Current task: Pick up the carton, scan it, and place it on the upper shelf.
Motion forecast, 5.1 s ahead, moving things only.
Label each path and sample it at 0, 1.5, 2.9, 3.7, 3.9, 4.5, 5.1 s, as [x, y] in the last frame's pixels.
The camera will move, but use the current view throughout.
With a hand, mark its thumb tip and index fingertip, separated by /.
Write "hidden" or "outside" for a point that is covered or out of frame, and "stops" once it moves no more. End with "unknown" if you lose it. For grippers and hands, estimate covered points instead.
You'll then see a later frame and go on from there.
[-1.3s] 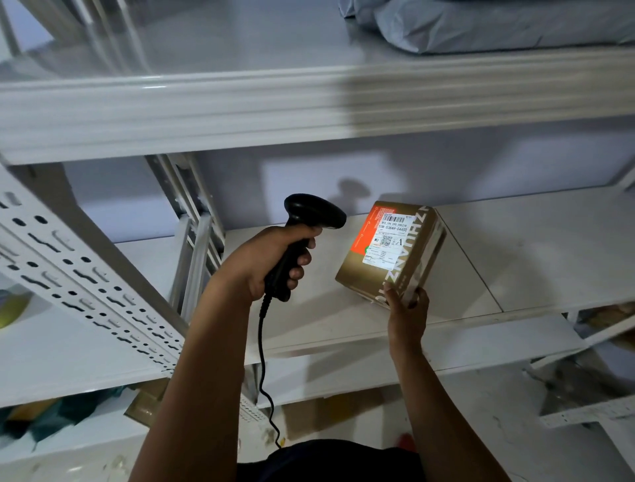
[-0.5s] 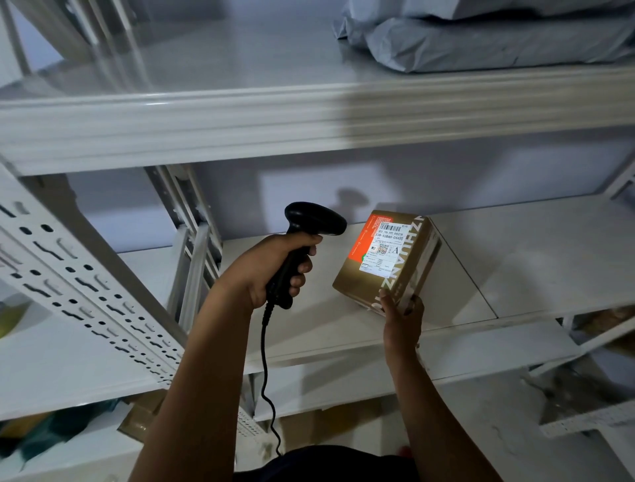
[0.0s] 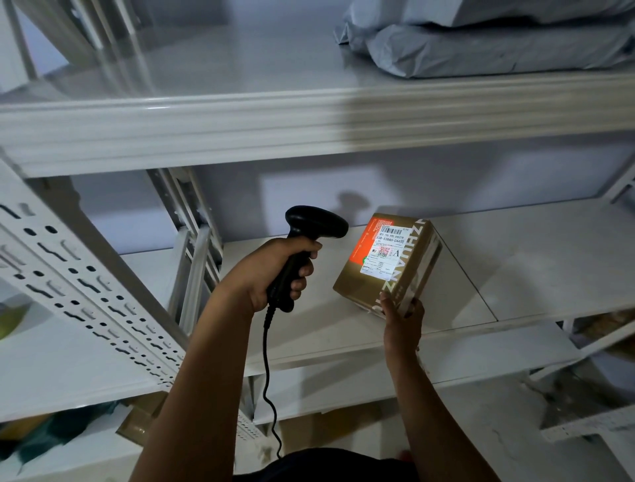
brown and orange carton with white shipping label: [388, 264] [391, 266] [390, 267] [387, 265] [380, 268] [357, 273] [358, 274]
black corded barcode scanner: [299, 250] [297, 244] [301, 248] [314, 252] [318, 254] [319, 266] [315, 264]
left hand: [319, 247]/[311, 258] [318, 245]/[306, 251] [323, 248]/[311, 255] [333, 253]/[323, 259] [336, 252]/[331, 261] [336, 264]/[331, 275] [332, 263]/[330, 276]
right hand: [380, 295]/[405, 291] [389, 292]/[409, 292] [386, 296]/[408, 294] [384, 302]/[408, 295] [379, 308]/[401, 297] [361, 313]/[377, 297] [358, 313]/[378, 297]

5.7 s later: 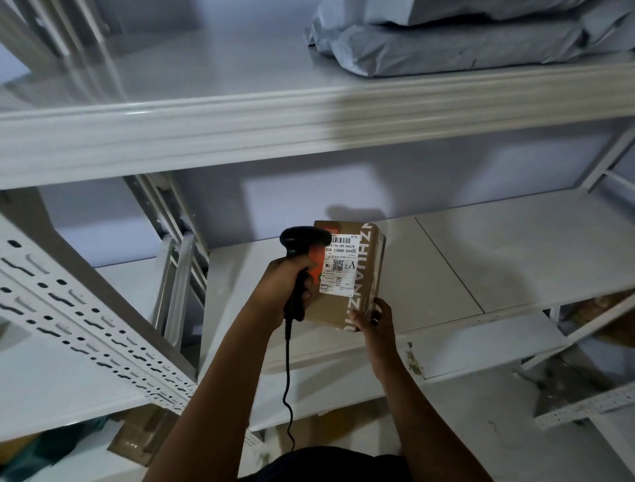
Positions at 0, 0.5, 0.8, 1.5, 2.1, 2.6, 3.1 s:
brown and orange carton with white shipping label: [345, 274] [351, 275] [358, 281] [377, 266] [593, 265] outside outside
black corded barcode scanner: [299, 267] [280, 278] [281, 299] [300, 300] stops
left hand: [315, 263]/[311, 277] [297, 282]/[286, 273] [301, 305]/[283, 304] [330, 277]/[331, 281] [536, 277]/[550, 277] outside outside
right hand: [346, 314]/[364, 298] [361, 308]/[369, 303] [368, 305]/[368, 309] [393, 294]/[385, 295] [633, 314]/[617, 305] outside outside

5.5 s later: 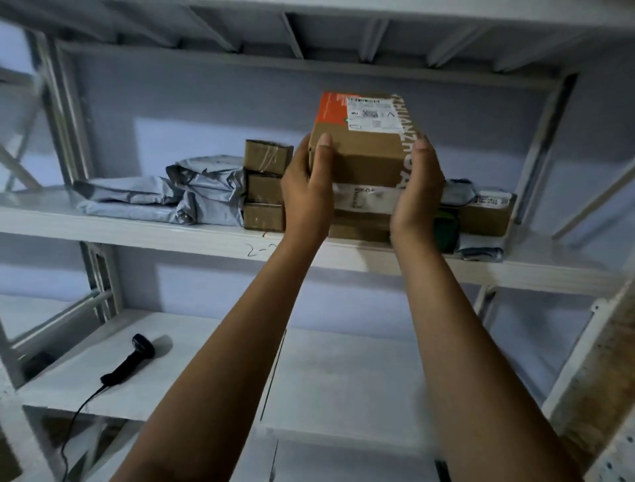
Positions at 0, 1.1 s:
left hand: [322, 141]/[326, 150] [359, 175]/[327, 135]
right hand: [419, 142]/[400, 137] [383, 141]/[408, 121]

